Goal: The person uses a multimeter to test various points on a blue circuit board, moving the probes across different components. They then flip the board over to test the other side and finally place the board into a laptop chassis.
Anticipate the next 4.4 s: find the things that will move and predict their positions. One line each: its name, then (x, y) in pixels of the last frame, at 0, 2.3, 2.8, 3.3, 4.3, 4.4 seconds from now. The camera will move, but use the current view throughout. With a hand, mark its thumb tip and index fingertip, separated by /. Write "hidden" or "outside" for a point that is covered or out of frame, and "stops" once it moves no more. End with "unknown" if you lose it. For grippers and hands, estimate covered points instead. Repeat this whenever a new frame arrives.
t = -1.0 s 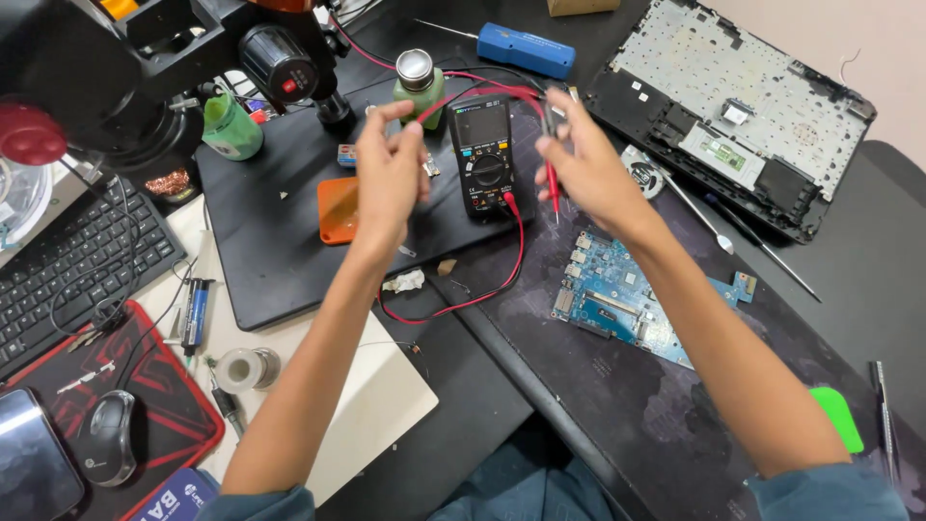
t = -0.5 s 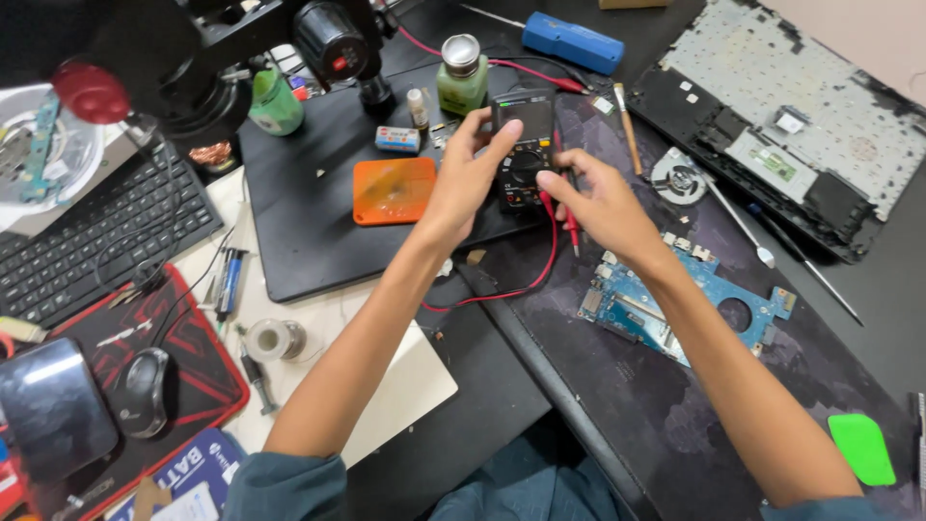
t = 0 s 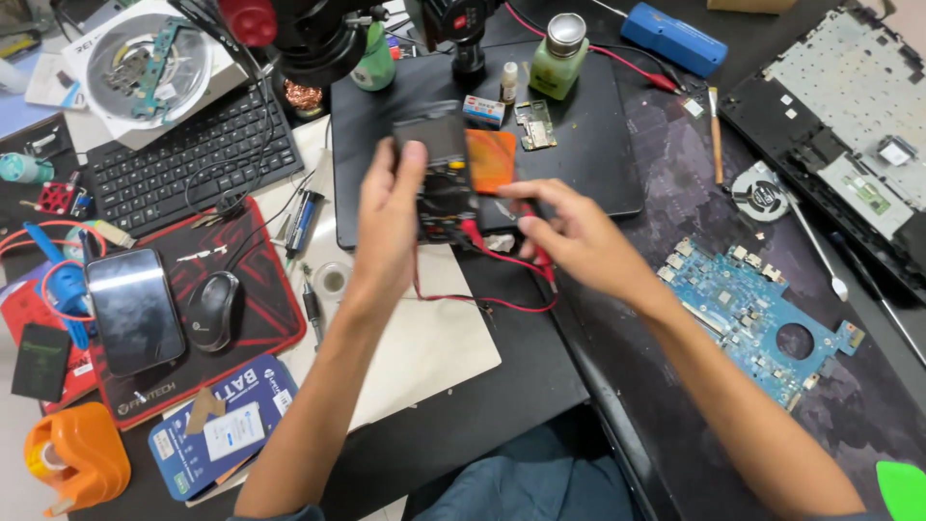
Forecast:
red and black test probes: (538, 249) (670, 250) stops
blue circuit board: (752, 321) outside outside outside stops
right hand: (520, 225)/(504, 195) outside outside outside outside outside

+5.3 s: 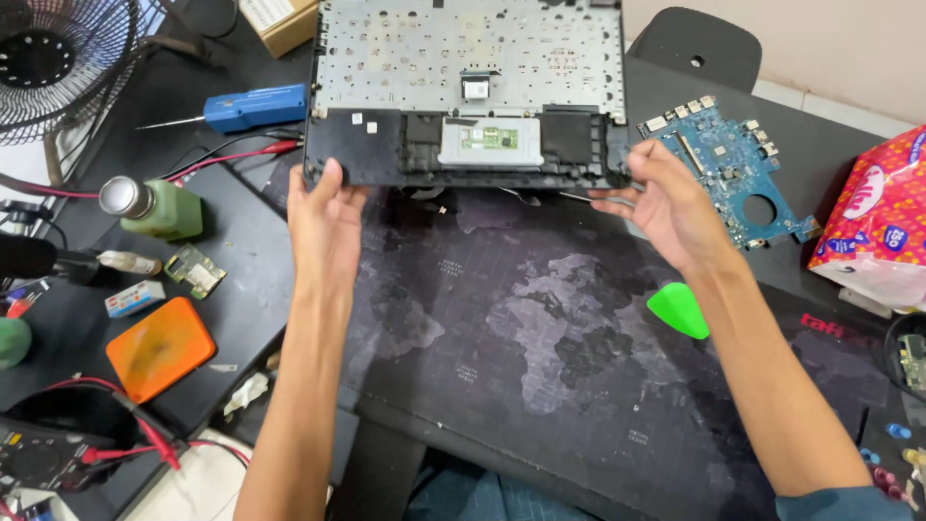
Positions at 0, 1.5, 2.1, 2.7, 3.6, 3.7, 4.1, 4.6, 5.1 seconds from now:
laptop top case with metal keyboard plate: (469, 84) (519, 336) (514, 330) stops
thin black screwdriver with blue cap: (554, 179) (554, 179) (544, 222) (545, 175) (398, 164) (395, 164) (393, 165) (369, 193) (370, 181)
left hand: (335, 162)/(325, 152) (389, 400)/(366, 336) (425, 393)/(395, 340) (420, 261)/(406, 221) (419, 231)/(408, 199) (419, 231)/(410, 200) (421, 232)/(414, 202) (422, 232)/(419, 212) (421, 232)/(421, 215)
right hand: (641, 162)/(639, 162) (651, 382)/(665, 339) (574, 218)/(577, 201) (564, 169)/(561, 154) (441, 155)/(472, 113) (438, 157)/(469, 115) (436, 163)/(463, 123) (417, 191)/(423, 152) (399, 167)/(424, 130)

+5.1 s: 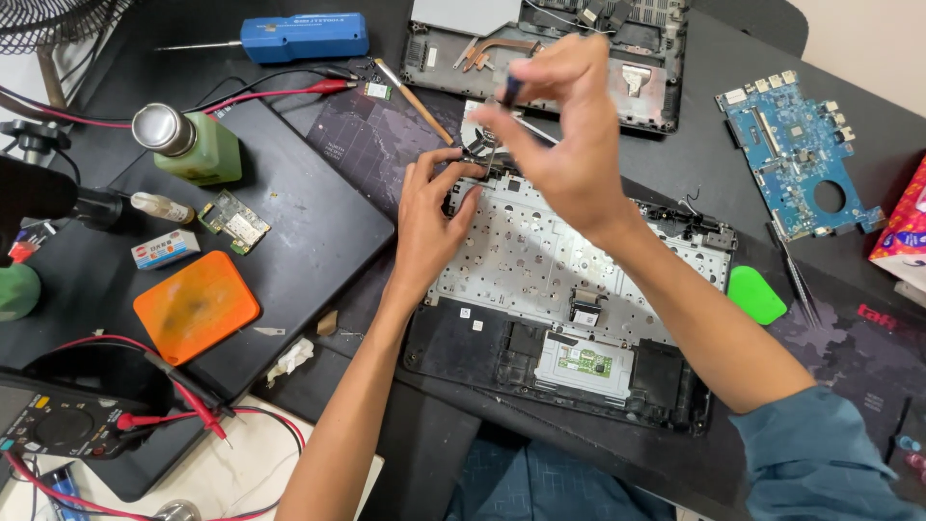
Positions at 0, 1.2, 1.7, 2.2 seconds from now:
right hand: (484, 113)/(526, 70) (492, 97)/(521, 69) (495, 99)/(518, 58) (506, 110)/(538, 77)

